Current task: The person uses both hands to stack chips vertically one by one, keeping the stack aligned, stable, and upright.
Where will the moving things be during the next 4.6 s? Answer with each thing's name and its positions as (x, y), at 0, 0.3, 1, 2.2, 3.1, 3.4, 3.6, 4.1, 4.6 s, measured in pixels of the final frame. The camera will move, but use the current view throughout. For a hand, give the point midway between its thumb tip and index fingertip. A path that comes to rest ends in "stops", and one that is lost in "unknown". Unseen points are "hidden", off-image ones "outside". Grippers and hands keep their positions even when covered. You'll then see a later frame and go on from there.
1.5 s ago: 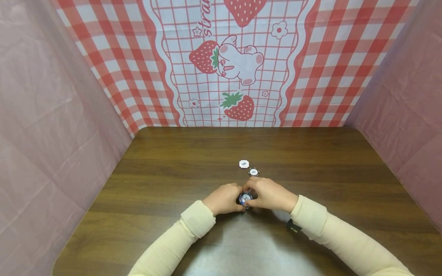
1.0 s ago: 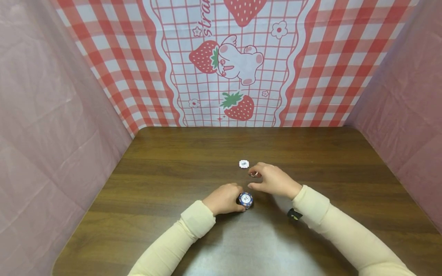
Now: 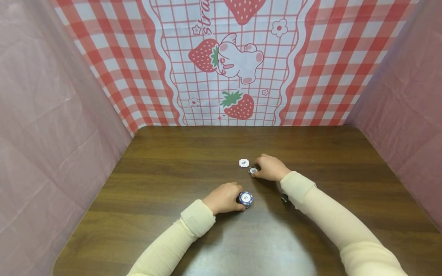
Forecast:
black poker chip: (253, 171) (254, 171) (254, 171) (255, 178) (248, 196) stops
right hand: (258, 171) (257, 172) (257, 173) (257, 178) (252, 195) (249, 197) stops

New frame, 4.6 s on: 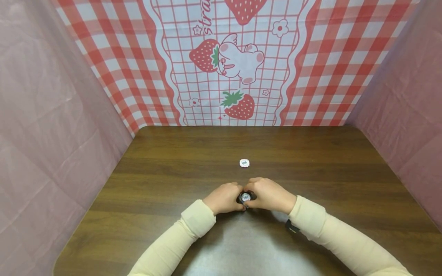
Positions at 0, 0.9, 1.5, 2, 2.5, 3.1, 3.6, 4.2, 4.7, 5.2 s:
right hand: (249, 199) (250, 199) (251, 187) (249, 171) (250, 166) (248, 166) (247, 164) (247, 163) (248, 164) (254, 167)

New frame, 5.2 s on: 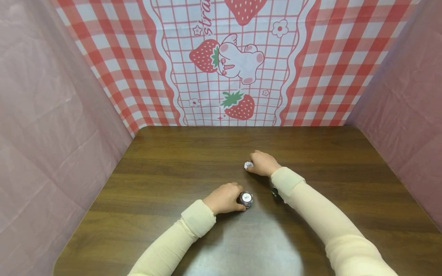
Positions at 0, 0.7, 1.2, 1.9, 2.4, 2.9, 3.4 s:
white and purple poker chip: (249, 166) (253, 171) (253, 183) (248, 198) stops
right hand: (254, 167) (257, 172) (256, 183) (252, 198) stops

